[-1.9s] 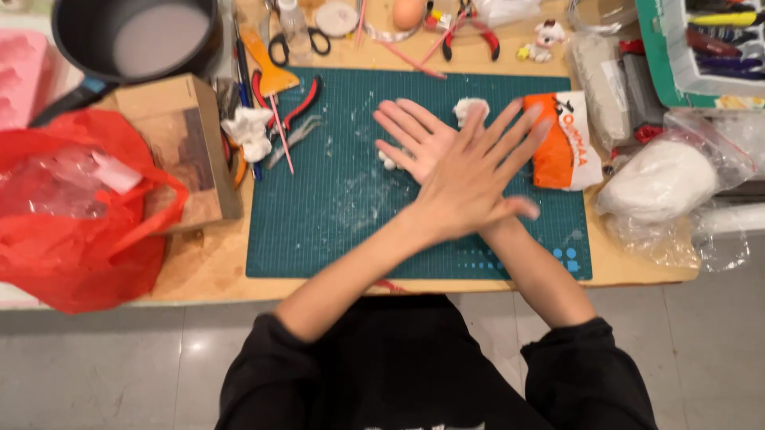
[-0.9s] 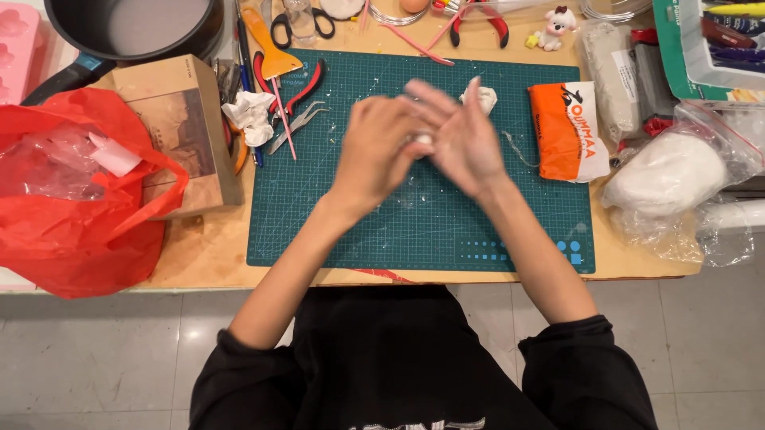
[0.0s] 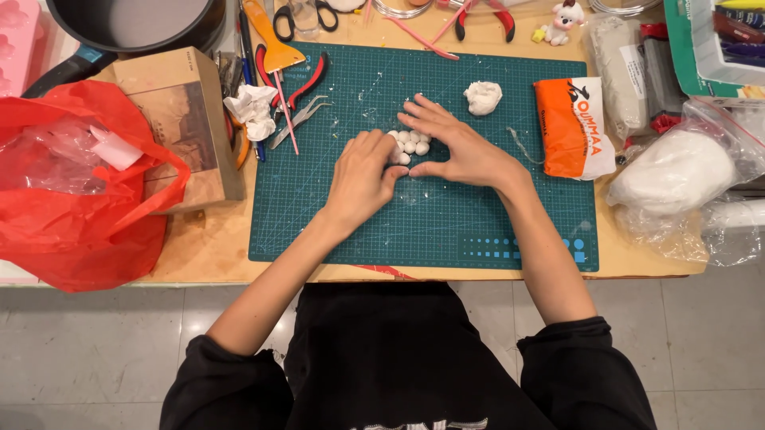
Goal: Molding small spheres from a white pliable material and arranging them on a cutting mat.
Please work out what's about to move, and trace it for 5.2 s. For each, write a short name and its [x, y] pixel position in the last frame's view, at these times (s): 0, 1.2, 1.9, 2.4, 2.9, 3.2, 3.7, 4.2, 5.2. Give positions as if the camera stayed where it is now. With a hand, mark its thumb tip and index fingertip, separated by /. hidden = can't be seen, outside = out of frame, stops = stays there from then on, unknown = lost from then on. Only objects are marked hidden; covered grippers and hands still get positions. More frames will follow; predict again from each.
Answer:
large white clay lump: [483, 97] [481, 98] [487, 90] [463, 99] [443, 117] [438, 123] [436, 115] [437, 107] [444, 99]
small white clay ball: hidden hidden [445, 110] [431, 95] [423, 95] [419, 94] [412, 94] stops
left hand: [402, 170]/[394, 159] [399, 164]/[394, 137] [441, 118]/[443, 103] [428, 101]/[429, 89] [436, 114]/[443, 89] [431, 114]/[431, 107] [425, 97]/[423, 93] [435, 111]/[432, 87] [417, 89]/[420, 88]
right hand: [409, 180]/[395, 117] [471, 100]/[478, 66] [457, 106]/[452, 109] [451, 120]/[459, 78] [440, 128]/[429, 102] [436, 129]/[423, 120] [427, 123]/[442, 98] [431, 128]/[452, 103] [433, 116]/[445, 85]

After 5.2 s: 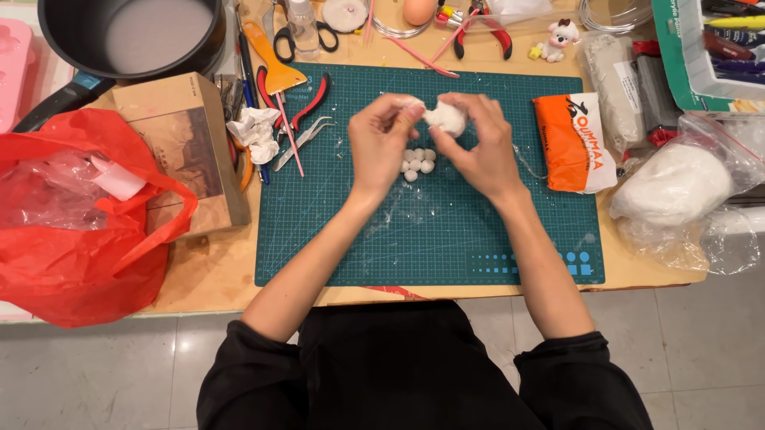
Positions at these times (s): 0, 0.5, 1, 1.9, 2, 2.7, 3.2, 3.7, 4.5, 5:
large white clay lump: [447, 118] [496, 111] stops
small white clay ball: [415, 106] [414, 112] [437, 117] [394, 93] [403, 99] hidden hidden hidden hidden hidden
left hand: [419, 107]/[422, 106] [406, 103]/[417, 109] [436, 124]/[439, 123] [397, 92]/[402, 58] [409, 103]/[412, 77] [454, 154]/[470, 134] [472, 135]/[467, 73] [505, 124]/[510, 51] [531, 139]/[535, 49] [515, 158]/[538, 87]
right hand: [434, 133]/[447, 103] [422, 144]/[431, 93] [450, 118]/[444, 108] [488, 93]/[430, 104] [481, 93]/[423, 105] [500, 95]/[415, 94] [478, 120]/[445, 81] [517, 97]/[443, 70] [514, 94]/[436, 75] [532, 88]/[445, 67]

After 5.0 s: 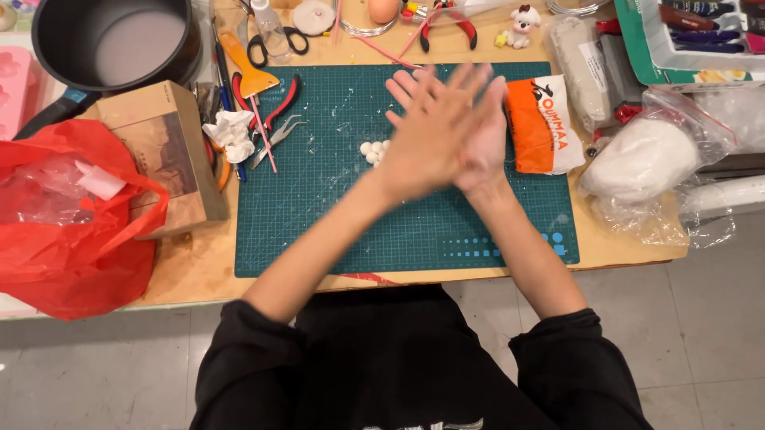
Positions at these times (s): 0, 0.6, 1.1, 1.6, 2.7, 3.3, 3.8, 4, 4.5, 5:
small white clay ball: hidden hidden hidden hidden [433, 152] [401, 147] hidden hidden hidden hidden
left hand: [486, 149]/[499, 79] [524, 171]/[544, 88] [489, 97]/[472, 24] [481, 112]/[473, 40] [426, 163]/[435, 143] [399, 152]/[400, 141] [394, 173]/[407, 153] [389, 176]/[391, 137] [391, 175]/[388, 148] [390, 168]/[390, 143]
right hand: [498, 81]/[412, 69] [480, 93]/[394, 91] [466, 87]/[393, 86] [489, 85]/[403, 75] [456, 91]/[387, 107] [500, 62]/[429, 58] [409, 183]/[399, 136] [407, 175]/[399, 139] [403, 171]/[401, 141] [413, 170]/[402, 140]

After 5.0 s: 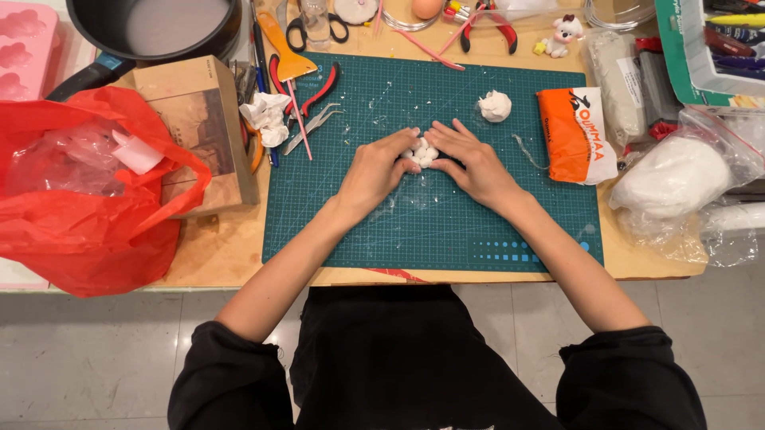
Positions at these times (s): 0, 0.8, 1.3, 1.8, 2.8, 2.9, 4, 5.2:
large white clay lump: [495, 106] [495, 106] [495, 106] [462, 90] [456, 113] [454, 113] [486, 88] [476, 93]
small white clay ball: hidden hidden hidden hidden hidden hidden [383, 72] [437, 101]
left hand: [412, 163]/[415, 137] [403, 152]/[412, 140] [421, 172]/[423, 138] [454, 106]/[460, 58] [451, 111]/[441, 97] [453, 120]/[435, 73] [375, 60]/[392, 62] [438, 108]/[433, 96]
right hand: [433, 166]/[426, 136] [435, 167]/[431, 146] [438, 166]/[435, 142] [467, 87]/[455, 72] [468, 79]/[456, 108] [467, 82]/[452, 112] [477, 82]/[480, 86] [455, 96]/[419, 118]

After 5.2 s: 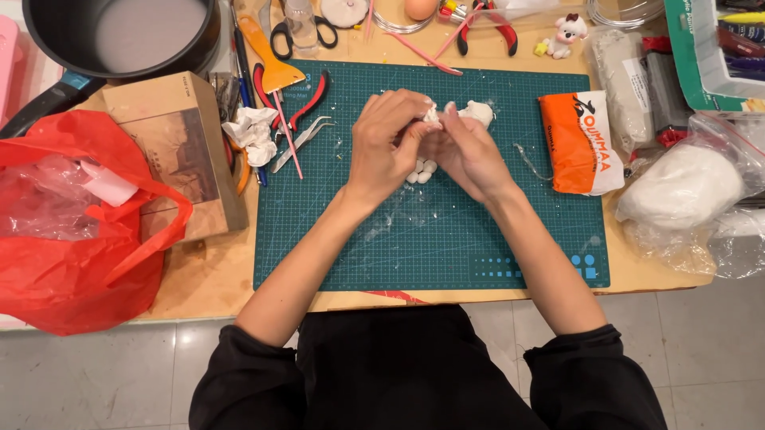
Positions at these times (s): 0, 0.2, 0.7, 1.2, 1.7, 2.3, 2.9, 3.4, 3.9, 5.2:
large white clay lump: [477, 113] [477, 113] [477, 113] [436, 125] [434, 134] [461, 106] [464, 106] stops
small white clay ball: [432, 116] [437, 116] [413, 104] [426, 106] [408, 96] [385, 83] [425, 122] [441, 120] [437, 118] hidden
left hand: [432, 125]/[427, 113] [421, 127]/[441, 96] [420, 108]/[411, 105] [423, 110]/[425, 94] [428, 128]/[432, 112] [371, 74]/[362, 53] [415, 112]/[420, 78] [443, 130]/[449, 107] [435, 126]/[435, 84] [488, 152]/[498, 70]
right hand: [450, 109]/[412, 132] [442, 115]/[419, 116] [475, 107]/[484, 66] [438, 137]/[425, 123] [443, 123]/[421, 133] [453, 123]/[462, 85] [414, 141]/[422, 101] [460, 112]/[425, 120] [449, 117]/[417, 114] [475, 136]/[383, 109]

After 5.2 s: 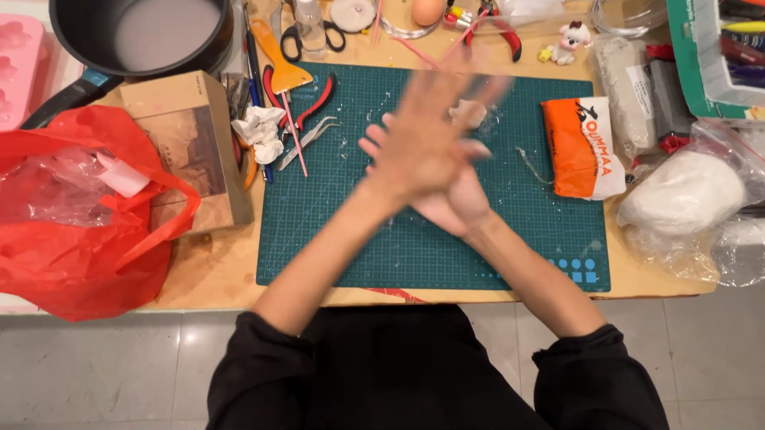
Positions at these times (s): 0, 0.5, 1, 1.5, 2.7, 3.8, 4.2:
small white clay ball: hidden hidden hidden hidden hidden [430, 117] [412, 153]
left hand: [490, 155]/[500, 76] [477, 135]/[480, 64] [474, 143]/[475, 70] [490, 154]/[493, 87] [480, 126]/[484, 54] [433, 128]/[434, 108] [407, 159]/[414, 145]
right hand: [477, 138]/[388, 112] [469, 117]/[389, 110] [467, 114]/[403, 94] [477, 107]/[432, 74] [491, 108]/[397, 100] [498, 74]/[427, 87] [420, 198]/[411, 139]

